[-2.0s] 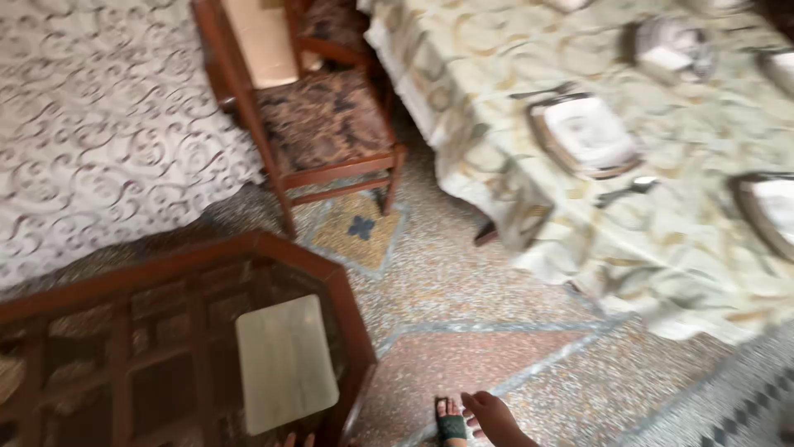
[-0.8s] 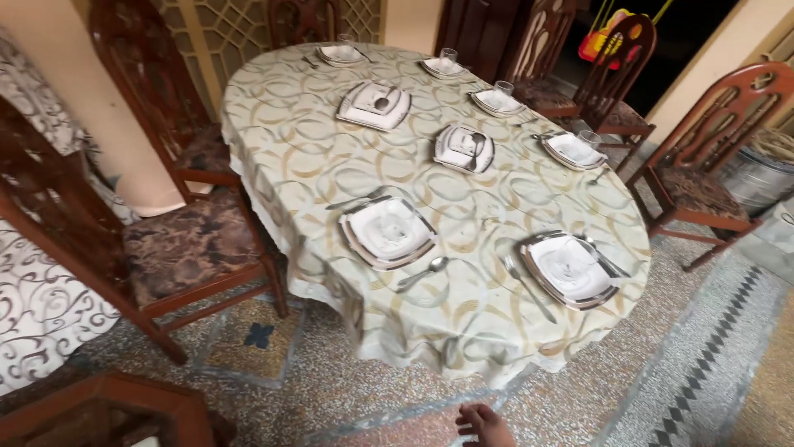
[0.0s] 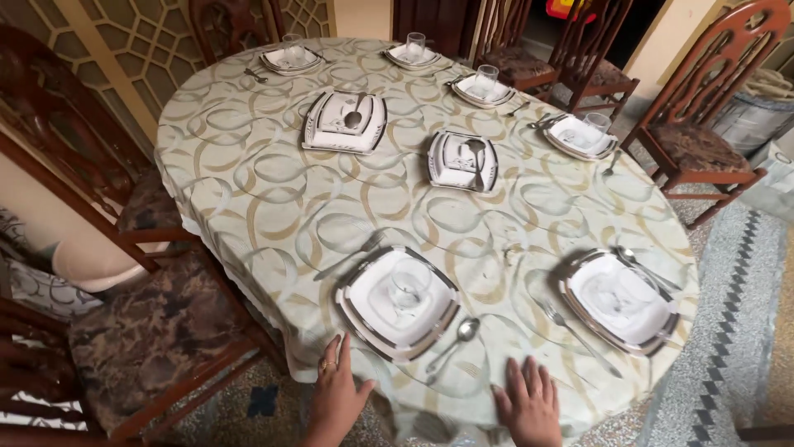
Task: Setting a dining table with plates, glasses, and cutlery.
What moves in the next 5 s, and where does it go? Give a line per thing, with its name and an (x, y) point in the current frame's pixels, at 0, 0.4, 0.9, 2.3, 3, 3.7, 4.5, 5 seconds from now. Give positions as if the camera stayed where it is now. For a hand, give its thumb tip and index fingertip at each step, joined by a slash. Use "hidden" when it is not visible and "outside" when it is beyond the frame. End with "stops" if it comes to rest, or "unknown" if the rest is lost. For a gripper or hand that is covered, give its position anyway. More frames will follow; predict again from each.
clear drinking glass: (407, 287) (407, 287) (407, 287) (415, 256) (439, 224) (430, 216) stops
steel fork: (347, 255) (347, 255) (347, 255) (347, 255) (349, 246) (351, 237) (349, 244) (338, 233)
large steel spoon: (454, 344) (454, 344) (454, 344) (454, 344) (454, 344) (435, 337) (457, 337) (459, 339)
left hand: (375, 380)/(348, 329) (364, 310)/(343, 288) (336, 289)/(340, 279) (424, 273)/(419, 226) (443, 253)/(434, 205) (343, 254)/(334, 248) (340, 259)/(332, 259) (336, 250)/(333, 254)
right hand: (496, 390)/(514, 359) (500, 364)/(515, 345) (488, 335)/(498, 310) (473, 328)/(480, 304) (474, 327)/(482, 304) (447, 316)/(474, 326) (456, 328)/(467, 326) (458, 325)/(469, 327)

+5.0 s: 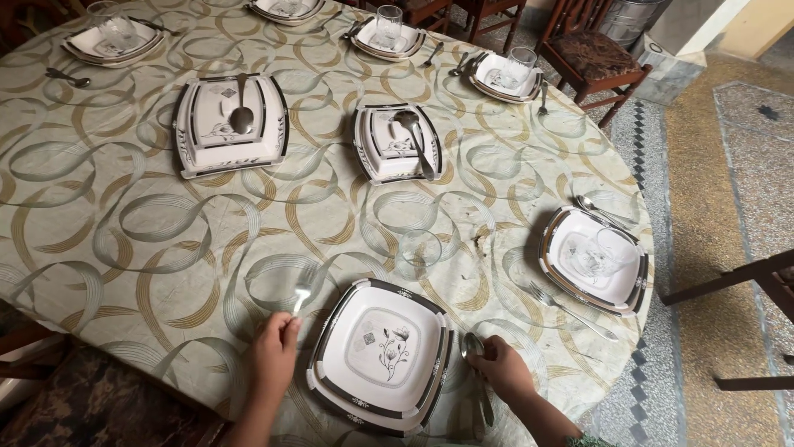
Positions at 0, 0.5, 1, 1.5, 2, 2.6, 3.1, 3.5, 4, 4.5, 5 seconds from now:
steel fork: (298, 302) (356, 349) (360, 345) (354, 345) (355, 344) (357, 342) (354, 342) (353, 341) (339, 355) stops
large steel spoon: (479, 376) (474, 369) (470, 372) (472, 359) (401, 370) (395, 376) stops
small steel spoon: hidden hidden hidden (475, 370) (417, 379) (412, 356) (405, 372) (408, 376) stops
left hand: (301, 321)/(297, 324) (351, 364)/(350, 348) (384, 374)/(383, 361) (379, 373)/(379, 364) (356, 373)/(359, 360) (356, 373)/(360, 364) (361, 373)/(363, 365) (358, 375)/(363, 364) (422, 379)/(428, 366) (492, 366)/(495, 325) (506, 383)/(503, 322)
right hand: (470, 358)/(479, 352) (466, 357)/(480, 356) (464, 369)/(477, 353) (464, 344)/(466, 348) (396, 363)/(411, 351) (410, 357)/(413, 347) (394, 371)/(396, 356) (399, 359)/(402, 349) (486, 352)/(500, 340) (526, 383)/(536, 349) (581, 392)/(560, 374)

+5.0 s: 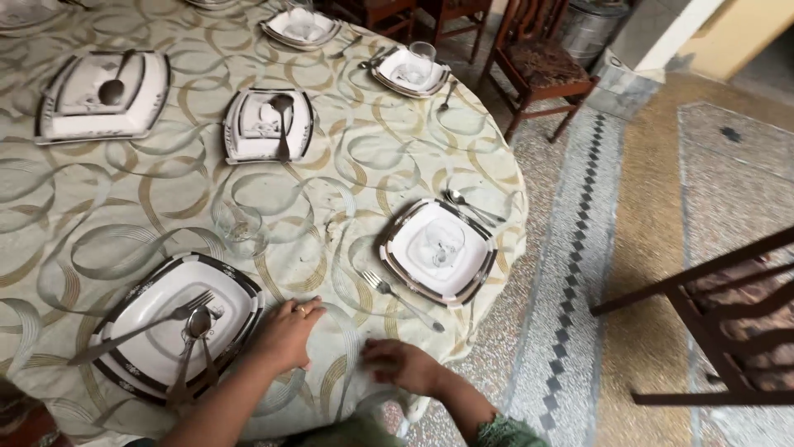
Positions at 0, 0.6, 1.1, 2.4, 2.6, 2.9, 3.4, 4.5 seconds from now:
clear drinking glass: (442, 243) (442, 243) (457, 245) (391, 192) (388, 195) (386, 202) stops
steel fork: (399, 299) (399, 299) hidden hidden hidden hidden (392, 284) (452, 269)
left hand: (303, 366)/(319, 306) (353, 310)/(343, 278) (482, 266)/(456, 213) (422, 197)/(392, 162) (420, 199)/(389, 164) (428, 198)/(383, 153) (393, 284)/(386, 289) (466, 276)/(453, 278)
right hand: (376, 381)/(364, 362) (453, 278)/(456, 276) (480, 258)/(472, 228) (487, 251)/(469, 228) (487, 251)/(471, 228) (486, 252)/(470, 233) (490, 209)/(492, 205) (486, 218)/(495, 215)

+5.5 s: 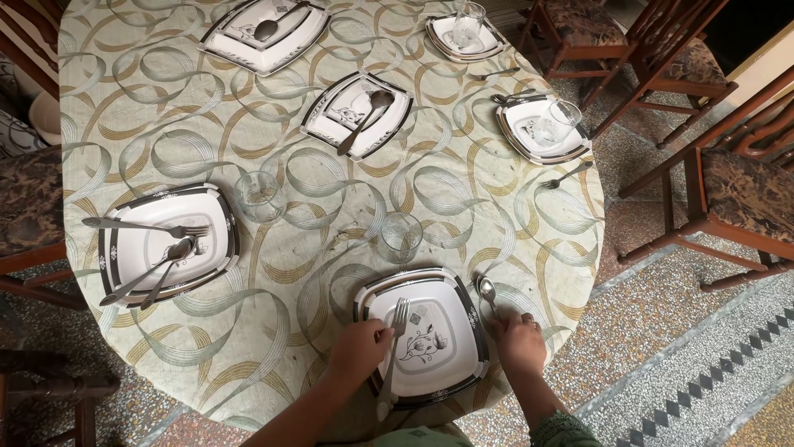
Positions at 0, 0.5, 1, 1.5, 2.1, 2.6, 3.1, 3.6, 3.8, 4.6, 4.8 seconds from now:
small steel spoon: (493, 303) (496, 307) (502, 306) (439, 341) (439, 346) (439, 346) (439, 346) (439, 346) (439, 346) (440, 343) (448, 361)
large steel spoon: (484, 296) (484, 296) (484, 296) (484, 296) (484, 296) (499, 317) (461, 322) (440, 333) (437, 330) (430, 332) (430, 332)
right hand: (493, 322)/(510, 323) (494, 324)/(513, 324) (502, 319)/(513, 325) (449, 359)/(458, 349) (486, 327)/(505, 322) (492, 338)/(517, 334) (466, 327)/(472, 315) (453, 336)/(458, 336) (455, 339)/(460, 332) (451, 364)/(457, 355) (470, 355)/(475, 364)

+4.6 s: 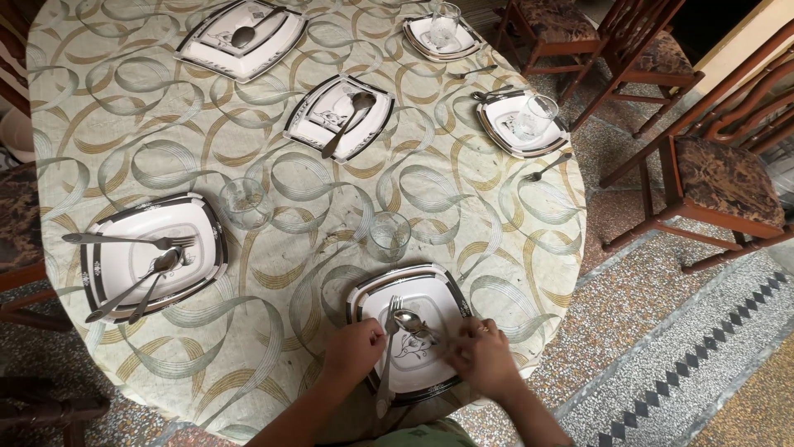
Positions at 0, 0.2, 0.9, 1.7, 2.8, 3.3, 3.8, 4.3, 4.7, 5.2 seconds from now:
small steel spoon: (434, 340) (444, 358) (433, 339) hidden hidden hidden hidden hidden hidden hidden
left hand: (382, 338)/(378, 337) (382, 338)/(379, 338) (382, 338)/(379, 337) (376, 336)/(385, 311) (366, 343)/(376, 314) (363, 340)/(381, 319) (503, 337)/(501, 308) (509, 319)/(498, 294) (564, 268)/(550, 237) (586, 248)/(572, 221)
right hand: (446, 360)/(452, 352) (464, 350)/(470, 359) (447, 341)/(452, 339) (447, 338)/(449, 331) (434, 349)/(434, 309) (458, 366)/(471, 327) (567, 413)/(557, 388) (627, 376)/(619, 362) (652, 325)/(644, 313) (677, 256)/(665, 248)

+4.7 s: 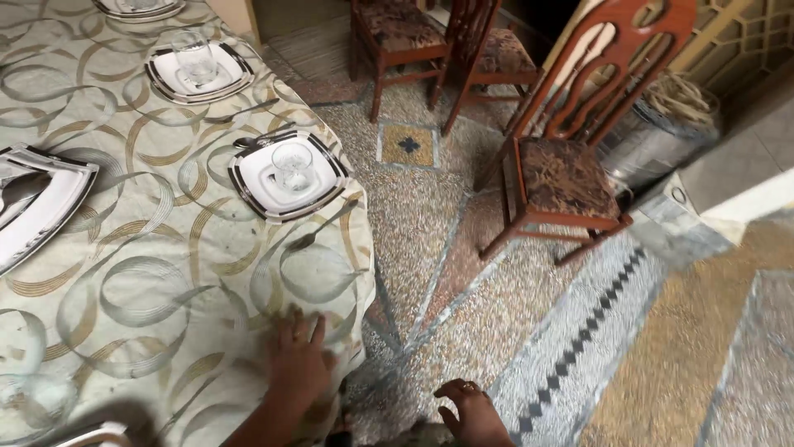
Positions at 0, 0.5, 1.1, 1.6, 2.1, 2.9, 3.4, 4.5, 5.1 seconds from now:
clear drinking glass: (293, 168) (293, 168) (293, 168) (293, 168) (297, 158) (241, 171) stops
steel fork: (321, 225) (321, 225) (321, 225) (321, 225) (321, 225) (321, 225) (336, 238) (319, 204) (317, 214)
left hand: (331, 359)/(319, 318) (347, 335)/(324, 304) (345, 331)/(326, 299) (325, 333)/(318, 318) (329, 264)/(304, 257) (338, 254)/(313, 247) (338, 260)/(314, 254) (332, 264)/(309, 256) (330, 266)/(307, 257)
right hand: (441, 410)/(436, 393) (476, 311)/(467, 300) (420, 241)/(409, 235) (328, 183)/(310, 141) (309, 182)/(280, 145) (276, 194)/(231, 159) (355, 220)/(353, 217) (317, 199)/(322, 203) (311, 200)/(316, 203)

